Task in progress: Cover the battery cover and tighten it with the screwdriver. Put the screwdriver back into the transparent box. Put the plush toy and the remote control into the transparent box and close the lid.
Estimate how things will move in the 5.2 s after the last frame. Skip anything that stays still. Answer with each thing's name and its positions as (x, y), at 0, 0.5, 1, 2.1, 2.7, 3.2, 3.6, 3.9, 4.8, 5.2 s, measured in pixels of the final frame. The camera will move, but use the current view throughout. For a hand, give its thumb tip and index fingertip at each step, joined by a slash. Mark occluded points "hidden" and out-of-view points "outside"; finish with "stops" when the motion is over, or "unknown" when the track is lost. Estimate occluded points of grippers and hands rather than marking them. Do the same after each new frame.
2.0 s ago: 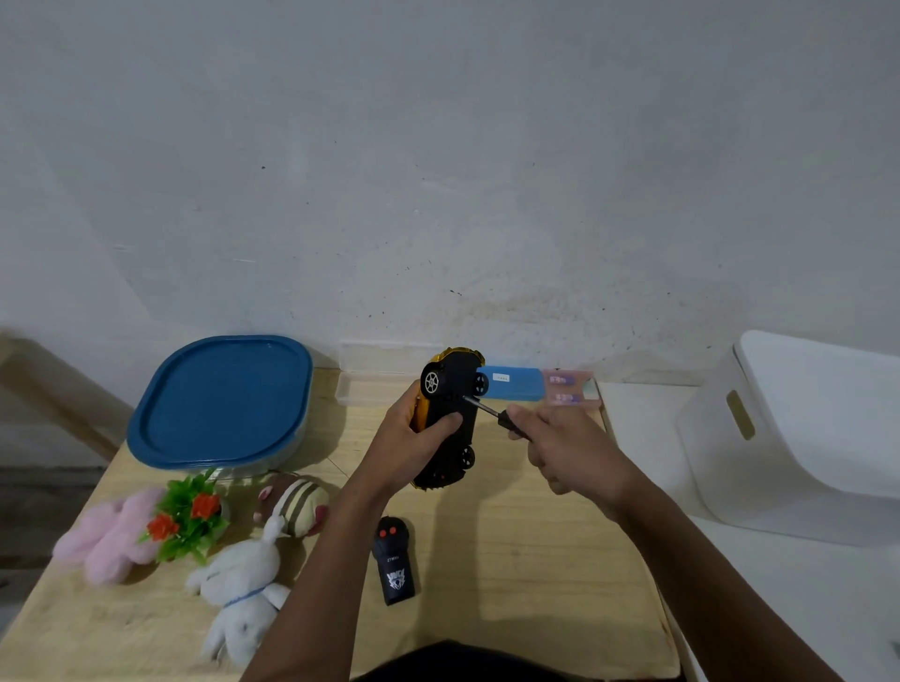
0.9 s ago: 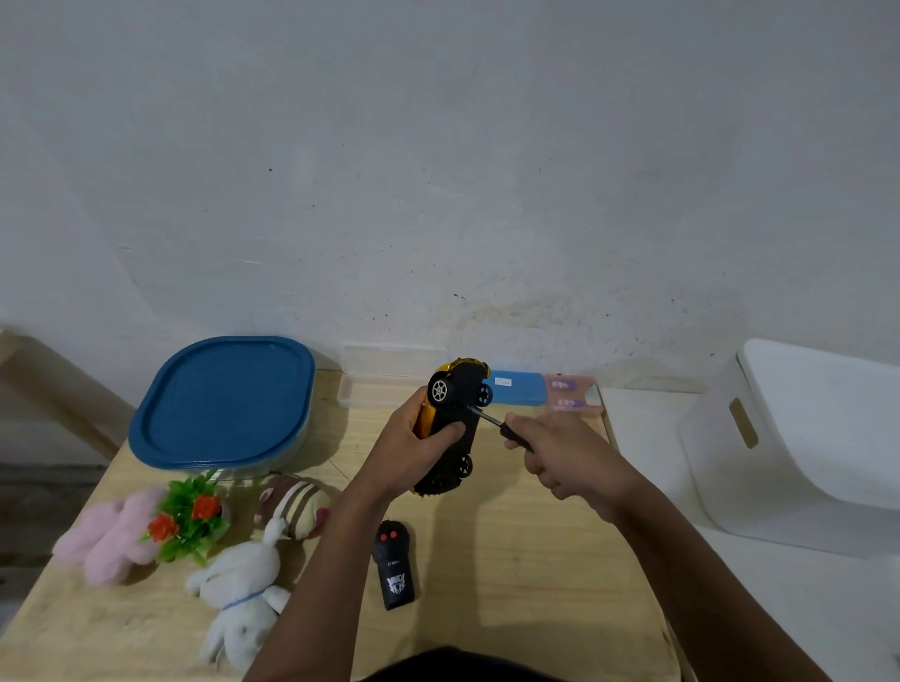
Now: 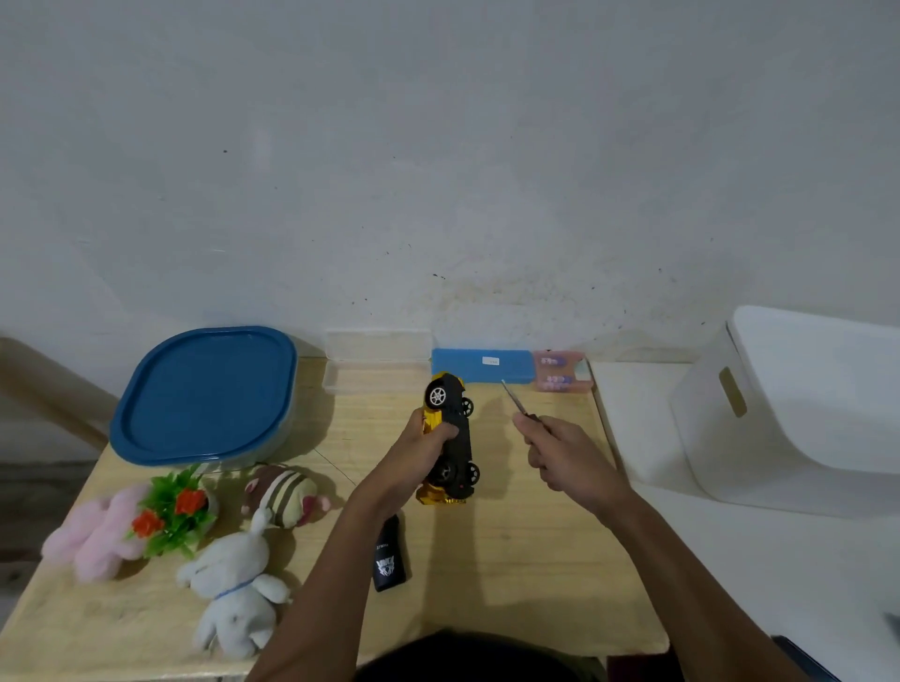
yellow toy car: (447, 439) (481, 472) (486, 479) (462, 485) stops
black-handled screwdriver: (527, 412) (569, 406) (564, 405) (382, 360) (369, 367) stops
left hand: (455, 425)/(452, 415) (501, 477)/(457, 450) (508, 481)/(462, 442) (329, 378)/(342, 390) (325, 376)/(335, 383) (326, 371)/(342, 387) (335, 367)/(339, 375) (336, 362)/(339, 370) (121, 415)/(92, 415) (121, 429)/(132, 427)
right hand: (514, 412)/(523, 443) (553, 409)/(566, 433) (547, 407)/(554, 431) (391, 364)/(392, 364) (386, 366)/(387, 336) (384, 388)/(380, 373) (396, 404)/(383, 378) (389, 378)/(380, 358) (284, 416)/(272, 398) (254, 451)/(232, 413)

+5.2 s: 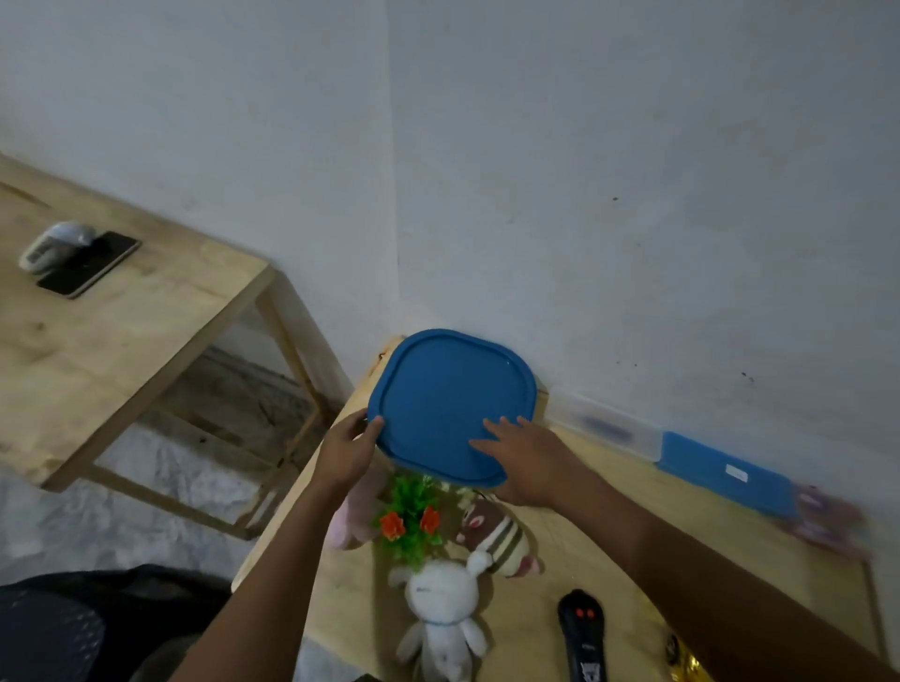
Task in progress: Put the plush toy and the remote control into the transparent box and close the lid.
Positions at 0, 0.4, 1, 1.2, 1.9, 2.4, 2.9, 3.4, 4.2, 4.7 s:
blue container lid: (451, 405) (452, 401) (454, 371) (456, 381) (628, 487) (614, 497) stops
pink plush toy: (356, 513) (356, 513) (356, 513) (356, 513) (356, 513) (356, 513) (356, 513) (358, 498) (364, 494) (366, 494)
white plush bunny: (443, 619) (443, 619) (443, 619) (443, 619) (443, 619) (443, 619) (443, 619) (443, 619) (448, 622) (457, 555)
brown striped plush toy: (495, 537) (495, 537) (495, 537) (495, 537) (495, 537) (495, 537) (495, 537) (495, 537) (495, 537) (461, 499)
black remote control: (584, 638) (584, 638) (584, 638) (584, 638) (584, 638) (584, 638) (584, 636) (513, 615) (476, 609) (488, 543)
left hand: (379, 415)/(380, 410) (376, 406)/(384, 409) (378, 410)/(380, 409) (379, 411)/(381, 409) (376, 410)/(390, 430) (381, 406)/(369, 405) (376, 479)/(353, 448) (391, 553)/(390, 480) (426, 538)/(403, 497) (421, 542)/(393, 488)
right hand: (488, 487)/(470, 434) (489, 481)/(481, 446) (508, 422)/(505, 397) (514, 408)/(507, 412) (673, 559)/(672, 546) (615, 565)/(652, 555) (566, 619)/(603, 602) (475, 620)/(494, 588) (441, 638)/(454, 609) (458, 580)/(470, 530)

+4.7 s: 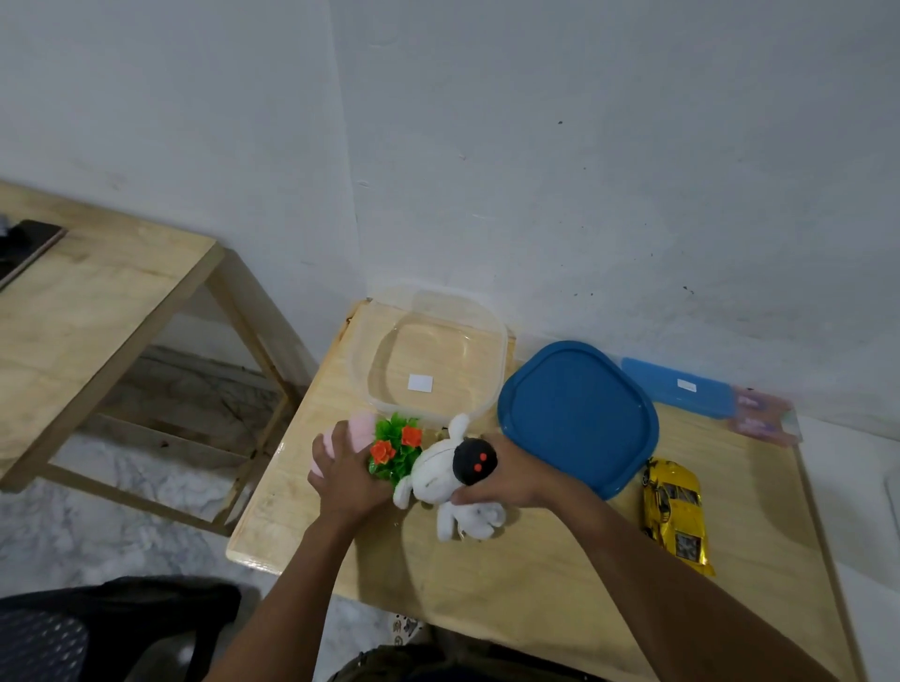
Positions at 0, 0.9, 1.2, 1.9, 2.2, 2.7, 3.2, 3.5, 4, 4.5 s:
pink plush toy: (353, 437) (350, 436) hidden hidden hidden (400, 386) (391, 389) stops
small potted plant with orange flowers: (395, 447) (387, 446) (380, 444) (358, 354) (408, 329) (427, 373) (431, 365) (433, 361) (436, 354) (436, 354)
white plush bunny: (447, 482) (437, 494) (450, 471) (490, 364) (486, 353) (445, 345) (424, 346) (417, 338) (399, 315) (406, 318)
brown striped plush toy: (444, 436) (469, 446) (470, 420) hidden hidden hidden (478, 380) (457, 375) (456, 384) (456, 384)
black remote control: (475, 467) (473, 489) (495, 465) (536, 373) (530, 358) (476, 325) (453, 326) (460, 326) (456, 339) (458, 306)
left hand: (412, 479)/(377, 439) (400, 469)/(365, 433) (402, 473)/(367, 451) (394, 381)/(349, 359) (432, 361)/(401, 343) (404, 373)/(401, 347) (381, 342)/(380, 337) (402, 327)/(389, 321) (407, 331)/(407, 323) (409, 332)/(412, 327)
right hand: (451, 500)/(456, 458) (445, 515)/(464, 449) (459, 490)/(478, 434) (492, 379)/(496, 369) (490, 365)/(493, 362) (450, 347)/(460, 334) (434, 347)/(447, 347) (431, 344)/(452, 349) (440, 364)/(453, 364) (454, 312)/(471, 305)

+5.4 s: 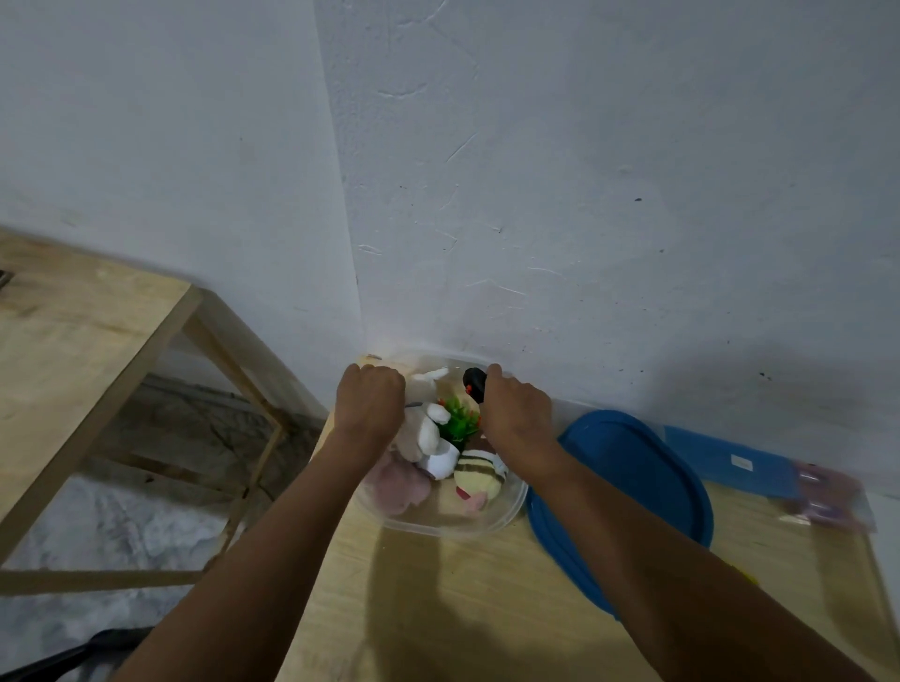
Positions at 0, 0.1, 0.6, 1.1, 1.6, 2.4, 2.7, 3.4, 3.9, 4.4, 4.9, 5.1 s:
blue container lid: (623, 506) (623, 506) (623, 506) (623, 506) (623, 506) (593, 495) (616, 504) (465, 432) (450, 435) (450, 437) stops
black remote control: (477, 385) (473, 384) (466, 398) (483, 406) (483, 406) (483, 406) (483, 406) hidden hidden hidden hidden hidden
left hand: (384, 388)/(386, 401) (388, 387)/(390, 391) (406, 401)/(405, 408) (393, 392)/(373, 365) (425, 437)/(382, 399) (377, 435)/(352, 395) (364, 425)/(352, 395) (359, 393)/(381, 398) (385, 401)/(378, 389) (383, 406)/(379, 379) (380, 407)/(385, 368) (385, 409)/(383, 368)
right hand: (492, 399)/(492, 384) (492, 395)/(490, 386) (487, 401)/(484, 394) (567, 442)/(570, 429) (621, 572)/(655, 570) (623, 587)/(651, 591) (706, 563)/(696, 561) (560, 442)/(554, 428) (531, 462)/(540, 431) (525, 462)/(547, 432) (499, 447)/(528, 399) (497, 434)/(531, 395)

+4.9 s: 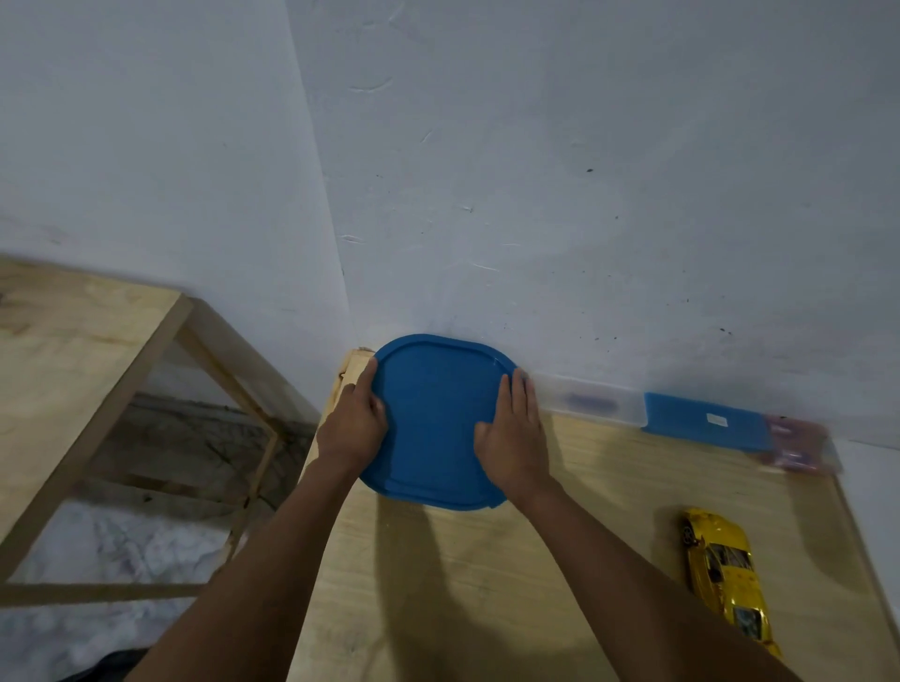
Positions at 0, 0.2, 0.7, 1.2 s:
blue container lid: (440, 422) (438, 423) (445, 424) (460, 422)
left hand: (371, 391)/(374, 355) (376, 393)/(372, 355) (384, 390)/(378, 355) (392, 390)/(389, 356)
right hand: (486, 420)/(511, 373) (484, 408)/(513, 370) (518, 405)/(533, 379) (533, 398)/(541, 376)

